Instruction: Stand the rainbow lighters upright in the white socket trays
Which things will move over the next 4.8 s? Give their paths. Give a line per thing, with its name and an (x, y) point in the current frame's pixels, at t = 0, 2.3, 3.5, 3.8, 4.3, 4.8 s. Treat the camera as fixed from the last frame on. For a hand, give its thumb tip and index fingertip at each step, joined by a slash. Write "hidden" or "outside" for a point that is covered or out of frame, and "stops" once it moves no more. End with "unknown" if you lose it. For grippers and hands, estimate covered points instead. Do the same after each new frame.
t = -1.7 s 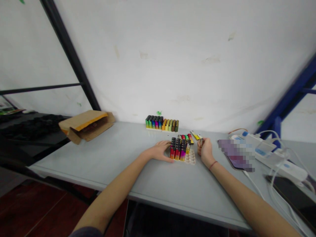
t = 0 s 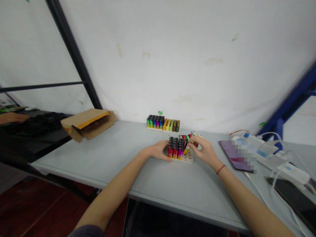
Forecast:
silver-yellow lighter: hidden (206, 142) (203, 141) (194, 145) (187, 151) (186, 151)
right hand: (189, 143)/(189, 145) (208, 137)/(206, 144) (206, 133)/(202, 140) (193, 138)/(193, 143) (188, 149)/(187, 148) (187, 151)/(188, 150)

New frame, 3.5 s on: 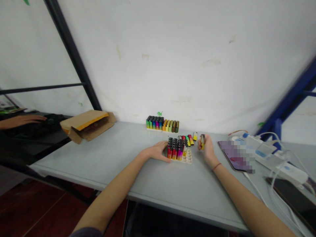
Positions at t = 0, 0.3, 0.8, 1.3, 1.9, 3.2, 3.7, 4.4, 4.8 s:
silver-yellow lighter: (202, 142) (193, 146) (186, 152) stops
silver-yellow lighter: (195, 136) (195, 136) (195, 136) (195, 136) (199, 139) (205, 142) (206, 142) (206, 142) (201, 142)
right hand: (205, 134)/(202, 140) (192, 138)/(192, 143) (187, 150)/(187, 149) (186, 152)/(188, 151) (199, 143)/(197, 143) (206, 136)/(205, 144) (208, 136)/(207, 143) (208, 136)/(207, 144) (201, 135)/(199, 142)

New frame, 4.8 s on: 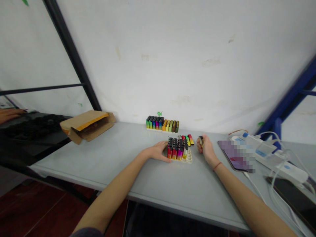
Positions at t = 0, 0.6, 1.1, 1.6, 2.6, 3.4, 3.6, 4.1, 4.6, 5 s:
silver-yellow lighter: (201, 142) (189, 151) (186, 154) stops
red-yellow lighter: (191, 140) (191, 140) (191, 140) (191, 139) (203, 136) (199, 140) (201, 141) (202, 142) stops
left hand: (171, 163)/(172, 143) (171, 163)/(172, 144) (171, 163)/(173, 143) (171, 163)/(172, 144) (140, 141)/(151, 149) unknown
right hand: (201, 135)/(199, 142) (192, 148)/(190, 148) (189, 150)/(191, 151) (190, 143)/(187, 142) (201, 137)/(201, 134) (199, 134)/(198, 144) (202, 134)/(201, 146) unknown

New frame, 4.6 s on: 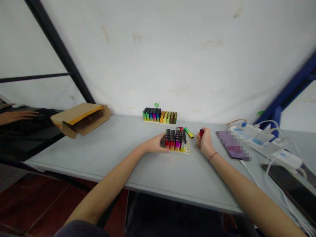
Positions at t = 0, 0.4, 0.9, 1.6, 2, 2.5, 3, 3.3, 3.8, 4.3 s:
red-yellow lighter: (201, 133) (202, 134) (202, 134) (188, 134) stops
green-yellow lighter: (189, 132) (189, 132) (189, 132) (189, 132) (189, 132) (193, 133) (202, 131) (202, 133) stops

